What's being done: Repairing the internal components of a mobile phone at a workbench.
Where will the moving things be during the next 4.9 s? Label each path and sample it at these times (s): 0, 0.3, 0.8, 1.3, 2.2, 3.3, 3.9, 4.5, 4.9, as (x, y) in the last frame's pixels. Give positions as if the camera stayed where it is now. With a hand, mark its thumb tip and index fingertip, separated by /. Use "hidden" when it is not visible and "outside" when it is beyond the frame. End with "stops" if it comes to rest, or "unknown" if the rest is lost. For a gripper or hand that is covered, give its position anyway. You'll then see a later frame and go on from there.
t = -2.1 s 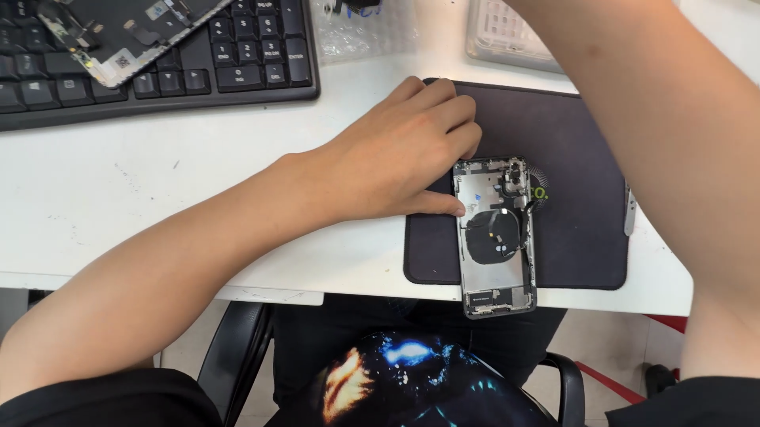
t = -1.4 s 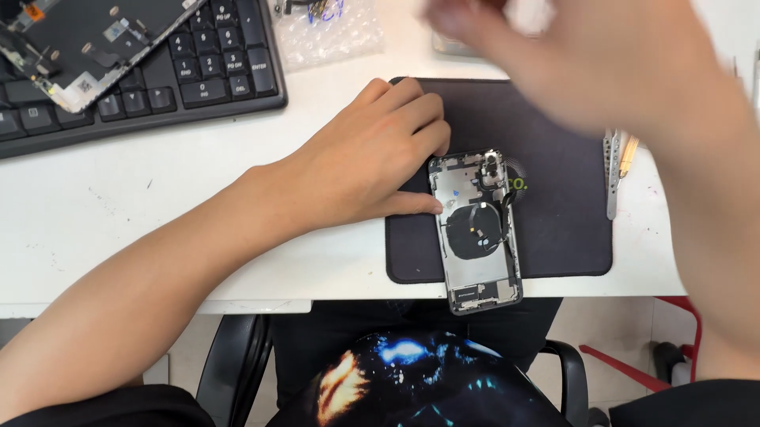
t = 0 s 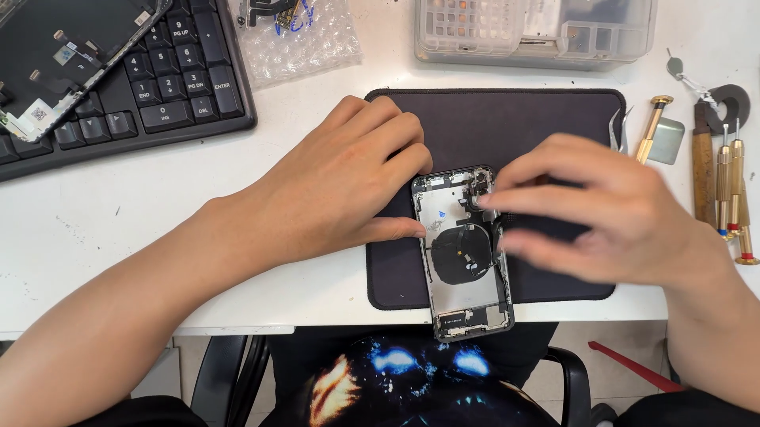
open phone chassis: (463, 254) (465, 251) (471, 253) (470, 254) (473, 250) (478, 247) (479, 255) (474, 251) (474, 251)
left hand: (416, 238)/(414, 170) (418, 237)/(416, 171) (429, 261)/(467, 178) (419, 280)/(553, 181) (412, 268)/(536, 168) (418, 275)/(537, 173) (409, 265)/(548, 143) (392, 230)/(515, 108) (394, 239)/(511, 119)
right hand: (505, 227)/(487, 198) (519, 245)/(501, 223) (526, 270)/(526, 242) (513, 271)/(503, 258) (535, 258)/(515, 248) (539, 254)/(505, 248) (532, 253)/(522, 224) (599, 131)/(585, 110) (525, 186)/(506, 170)

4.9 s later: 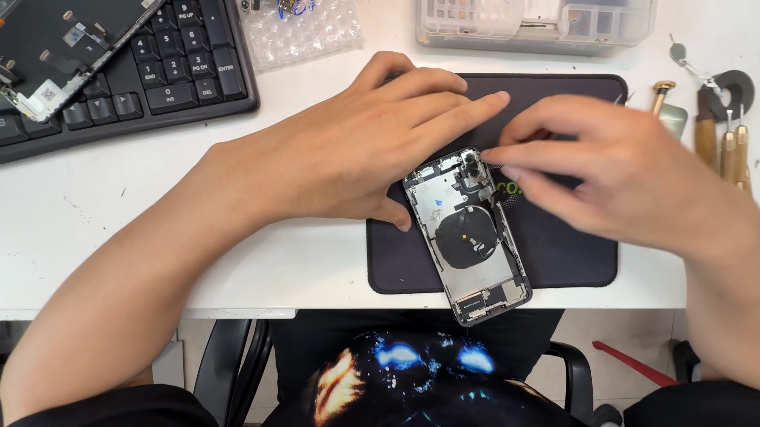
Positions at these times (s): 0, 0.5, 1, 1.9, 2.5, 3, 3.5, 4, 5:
open phone chassis: (468, 236) (460, 238) (460, 239) (460, 228) (475, 204) (495, 185) (508, 147) (499, 142) (502, 141)
gold screwdriver with black band: (657, 107) (657, 107) (657, 107) (657, 107) (657, 107) (657, 107) (657, 107) (651, 115) (570, 164)
left hand: (392, 226)/(503, 100) (400, 233)/(500, 96) (405, 233)/(507, 75) (400, 246)/(510, 119) (416, 232)/(453, 138) (437, 149)/(447, 120) (438, 164)/(433, 141) (442, 176)/(433, 151) (455, 184)/(458, 149)
right hand: (520, 170)/(501, 155) (498, 197)/(471, 177) (526, 174)/(494, 155) (450, 279)/(504, 179) (560, 228)/(608, 132) (499, 280)/(540, 205) (641, 201)/(686, 146) (644, 113)/(669, 119) (527, 182)/(619, 84)

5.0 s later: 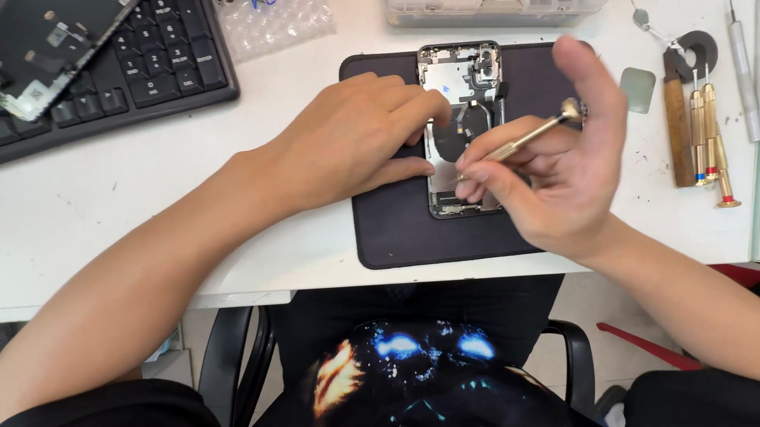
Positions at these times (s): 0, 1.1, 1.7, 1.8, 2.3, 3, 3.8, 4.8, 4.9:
open phone chassis: (464, 129) (471, 137) (469, 138) (469, 139) (469, 137) (475, 137) (473, 141) stops
gold screwdriver with black band: (520, 142) (490, 181) (488, 182) (490, 181) hidden hidden (475, 197) (538, 163) (508, 184)
left hand: (426, 172)/(425, 139) (429, 179)/(423, 154) (429, 178)/(421, 151) (430, 177)/(420, 150) (429, 179)/(420, 152) (430, 179)/(436, 144) (431, 185)/(423, 172) (447, 178)/(440, 166) (445, 180)/(438, 168)
right hand: (487, 164)/(553, 65) (464, 197)/(492, 146) (466, 190)/(496, 138) (466, 189)/(496, 138) (434, 216)/(464, 196) (455, 217)/(434, 185) (450, 212)/(423, 131) (522, 161)/(583, 86) (500, 183)/(538, 124)

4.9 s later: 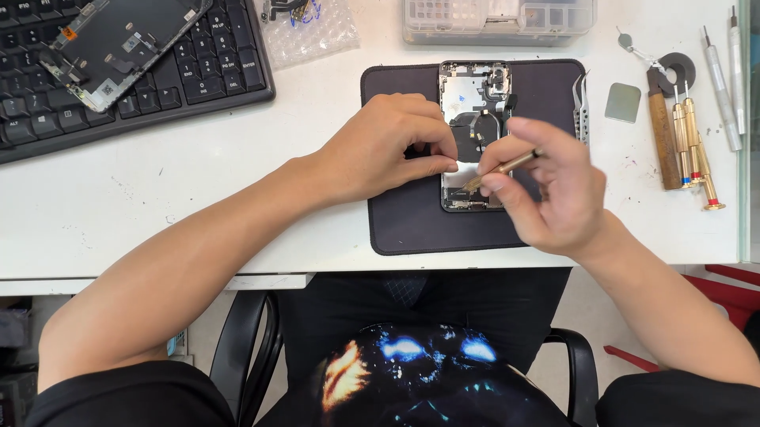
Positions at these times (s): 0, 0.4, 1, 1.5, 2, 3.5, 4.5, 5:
gold screwdriver with black band: (503, 168) (491, 171) hidden hidden hidden (495, 161) (529, 138) (528, 137)
left hand: (451, 170)/(445, 160) (447, 176)/(438, 168) (449, 177)/(436, 169) (437, 176)/(429, 165) (441, 177)/(445, 160) (454, 166)/(445, 160) (451, 185)/(454, 175) (459, 177)/(455, 169)
right hand: (498, 172)/(526, 115) (479, 183)/(495, 132) (447, 213)/(475, 194) (458, 209)/(448, 186) (457, 209)/(427, 163) (487, 170)/(495, 108) (524, 141)/(563, 74) (520, 141)/(560, 80)

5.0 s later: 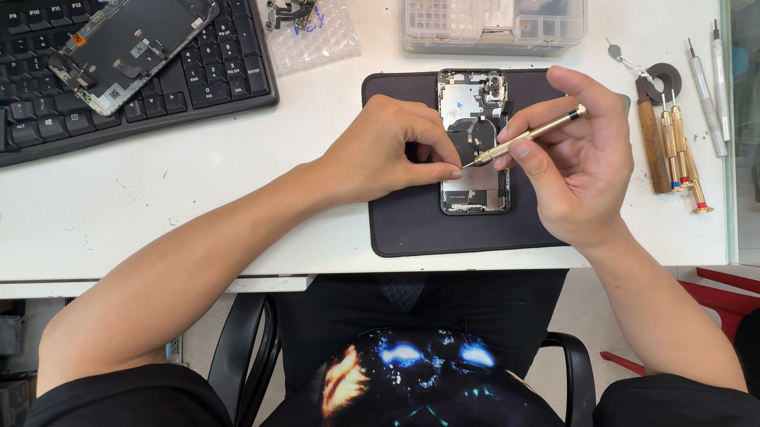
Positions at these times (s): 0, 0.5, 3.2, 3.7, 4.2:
left hand: (457, 177)/(453, 170) (447, 154)/(448, 146) unknown

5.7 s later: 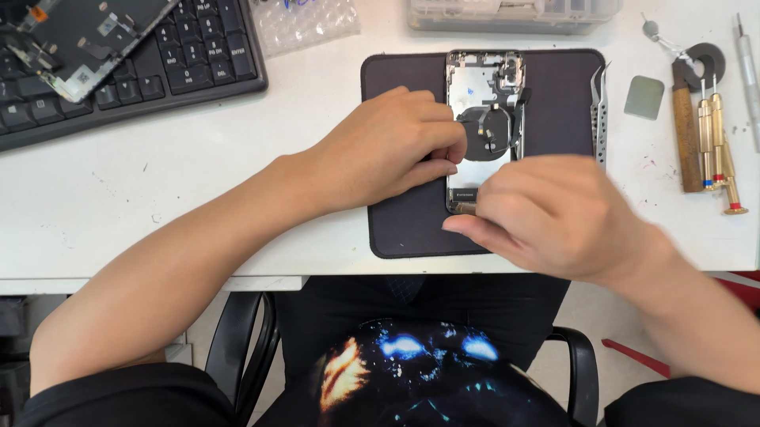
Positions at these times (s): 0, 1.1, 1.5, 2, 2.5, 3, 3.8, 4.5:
gold screwdriver with black band: (465, 208) (471, 203) (543, 158) (554, 134) (566, 126) (560, 132) (581, 154) (625, 134)
left hand: (450, 170)/(443, 161) (441, 167)/(440, 157) (442, 167)/(445, 160) (475, 195)/(465, 180) unknown
right hand: (461, 222)/(491, 203) (468, 222)/(434, 155) (523, 180)/(563, 69) (540, 143)/(590, 58) (555, 135)/(613, 58) (546, 137)/(607, 63) (566, 155)/(652, 89) (631, 132)/(673, 83)

